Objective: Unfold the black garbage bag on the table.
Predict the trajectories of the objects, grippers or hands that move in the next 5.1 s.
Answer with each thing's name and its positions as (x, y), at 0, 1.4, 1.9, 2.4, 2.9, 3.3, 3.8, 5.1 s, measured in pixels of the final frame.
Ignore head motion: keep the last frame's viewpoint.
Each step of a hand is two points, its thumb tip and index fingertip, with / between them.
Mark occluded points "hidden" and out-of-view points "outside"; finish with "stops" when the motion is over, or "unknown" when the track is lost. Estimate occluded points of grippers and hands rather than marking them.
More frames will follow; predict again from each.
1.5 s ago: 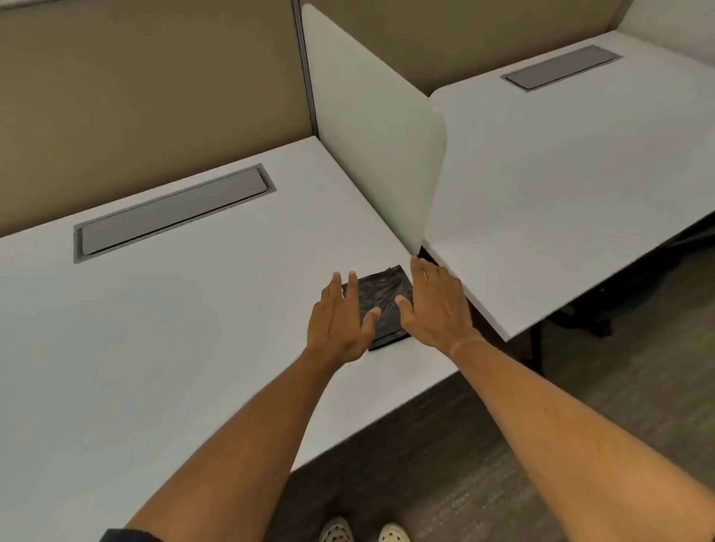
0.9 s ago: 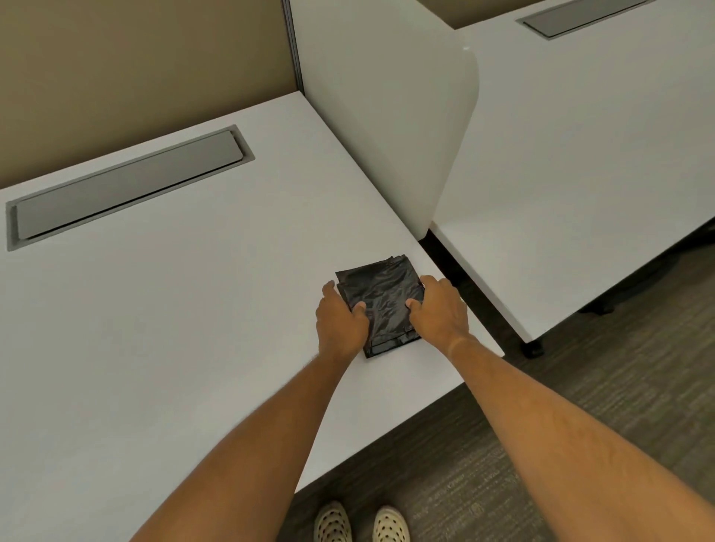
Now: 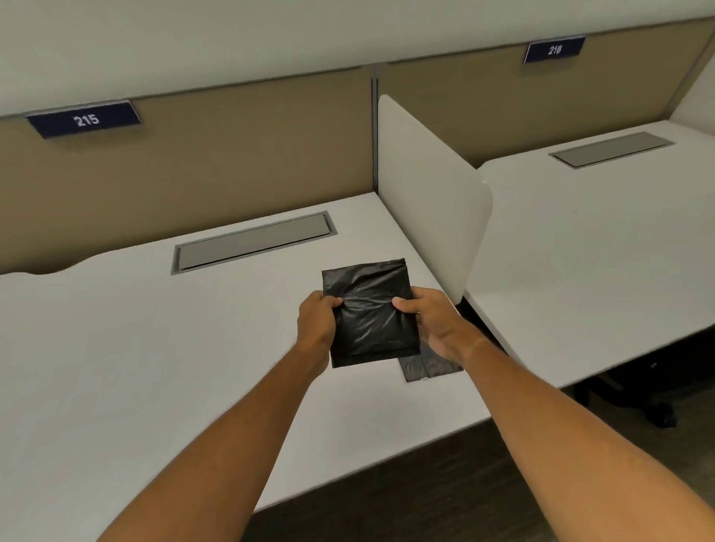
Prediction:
black garbage bag: (370, 313) (16, 386) (19, 379) (25, 372) (11, 402) outside outside outside
left hand: (336, 302)/(341, 302) outside outside outside outside outside outside outside
right hand: (392, 301)/(384, 299) (91, 330)/(84, 345) (116, 315)/(89, 327) (142, 287)/(138, 296) (216, 279)/(198, 280) outside outside (14, 290)/(22, 241)

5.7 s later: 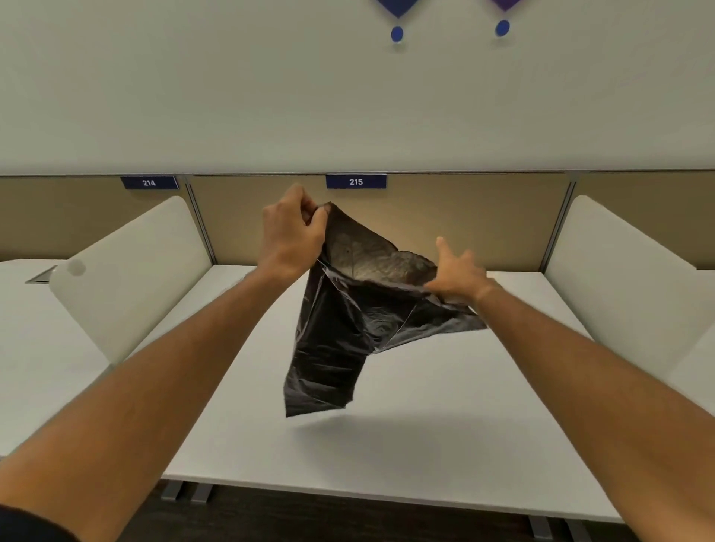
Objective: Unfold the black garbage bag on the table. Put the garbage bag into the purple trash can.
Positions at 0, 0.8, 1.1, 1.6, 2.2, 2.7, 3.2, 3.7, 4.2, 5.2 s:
black garbage bag: (360, 304) (336, 325) (317, 352) (246, 441) outside outside outside outside outside outside
left hand: (326, 204)/(315, 212) (192, 261)/(195, 264) (160, 307)/(166, 302) (99, 413)/(106, 423) outside outside outside outside outside outside
right hand: (413, 289)/(442, 240) (430, 290)/(435, 271) (386, 298)/(392, 309) (301, 380)/(301, 388) outside outside outside outside outside outside

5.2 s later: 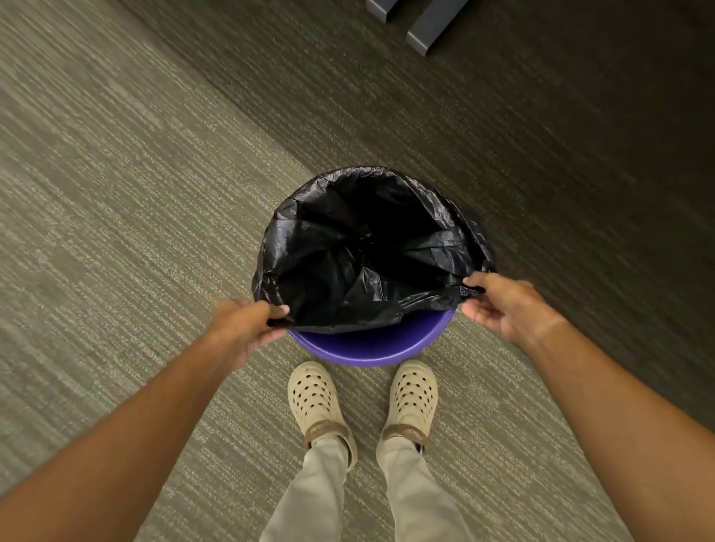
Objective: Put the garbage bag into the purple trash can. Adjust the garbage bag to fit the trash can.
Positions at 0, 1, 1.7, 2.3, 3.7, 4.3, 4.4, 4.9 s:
black garbage bag: (369, 250) (362, 264) (364, 263) (364, 262) (372, 258) stops
left hand: (283, 313)/(273, 305) (304, 346)/(299, 332) (262, 272)/(258, 264) (259, 274)/(266, 270) (370, 309)/(350, 282) (360, 303)/(345, 280) (357, 305)/(337, 279) (348, 317)/(326, 296)
right hand: (462, 286)/(469, 292) (441, 331)/(443, 322) (465, 256)/(459, 261) (462, 255)/(457, 254) (370, 298)/(372, 279) (363, 288)/(360, 275) (374, 305)/(370, 286) (387, 276)/(379, 260)

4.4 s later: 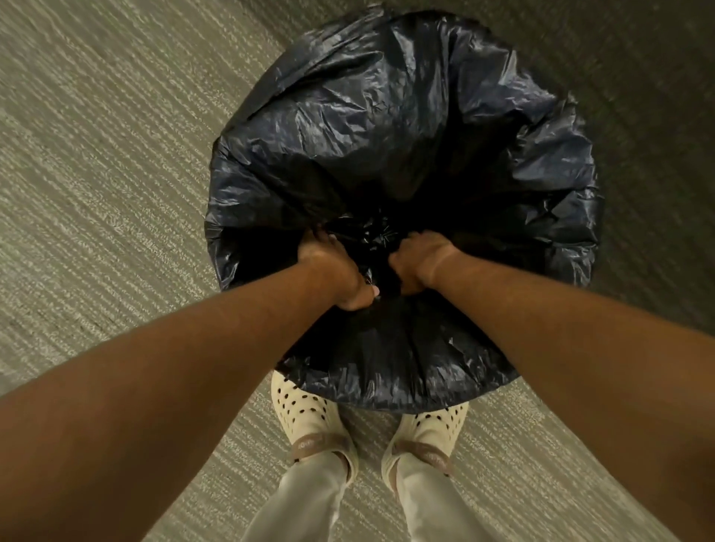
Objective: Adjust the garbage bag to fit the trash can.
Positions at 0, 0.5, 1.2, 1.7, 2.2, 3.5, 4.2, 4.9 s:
black garbage bag: (400, 215) (400, 215) (392, 218) (390, 216) (392, 216) (399, 220) (402, 231) (408, 226)
left hand: (374, 287)/(346, 245) (360, 305)/(328, 269) (357, 264)/(358, 217) (371, 286)/(355, 238) (370, 288)/(362, 243) (382, 251)/(380, 176) (302, 53)/(295, 70) (206, 84)/(213, 122)
right hand: (397, 285)/(392, 257) (419, 244)/(408, 219) (371, 296)/(379, 269) (392, 278)/(398, 239) (381, 290)/(382, 259) (418, 230)/(425, 158) (499, 32)/(505, 82) (642, 64)/(596, 129)

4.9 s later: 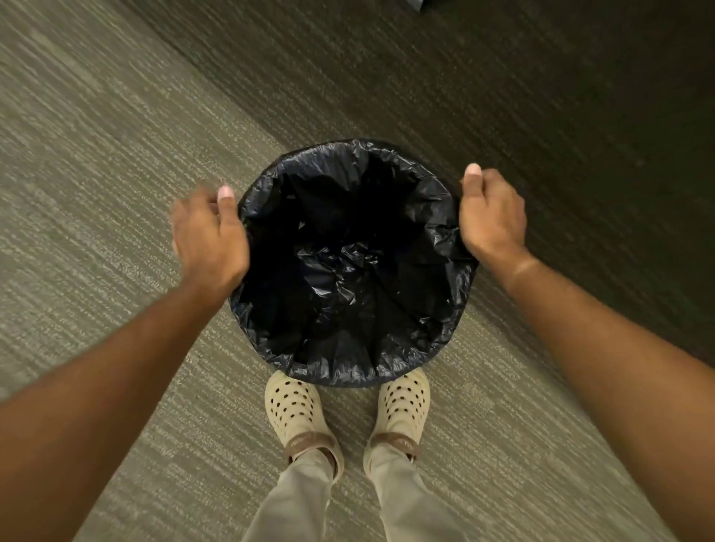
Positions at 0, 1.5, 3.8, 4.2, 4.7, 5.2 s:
left hand: (222, 187)/(222, 204) (211, 246)/(240, 279) (287, 353)/(289, 350) (238, 332)/(216, 324) (227, 188)/(232, 201) (221, 266)/(222, 250)
right hand: (473, 165)/(462, 197) (486, 211)/(460, 259) (403, 364)/(399, 388) (485, 317)/(477, 325) (451, 157)/(442, 191) (482, 268)/(463, 286)

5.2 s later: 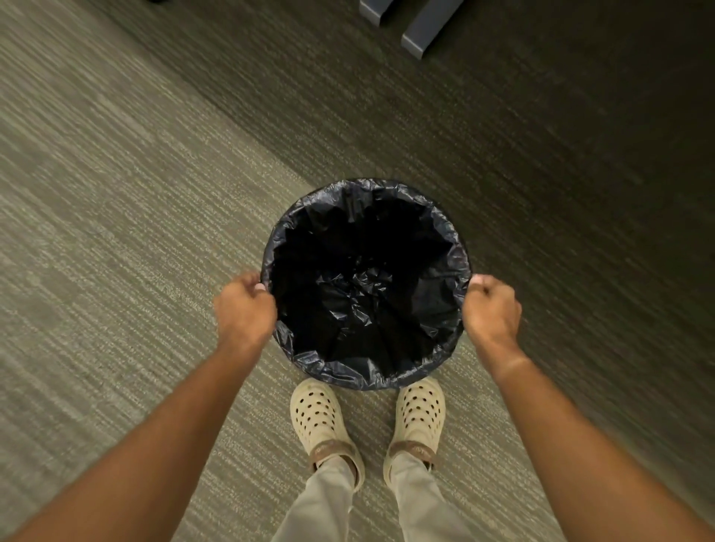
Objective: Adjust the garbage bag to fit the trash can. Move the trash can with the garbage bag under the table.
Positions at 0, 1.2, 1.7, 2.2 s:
black garbage bag: (366, 284) (471, 48) (483, 38) (481, 38)
purple trash can: (366, 284) (471, 49) (484, 36) (482, 37)
left hand: (257, 285)/(257, 272) (345, 8)/(343, 18) outside outside
right hand: (480, 282)/(464, 298) (574, 84)/(573, 82) (570, 74)/(567, 70) (577, 62)/(570, 68)

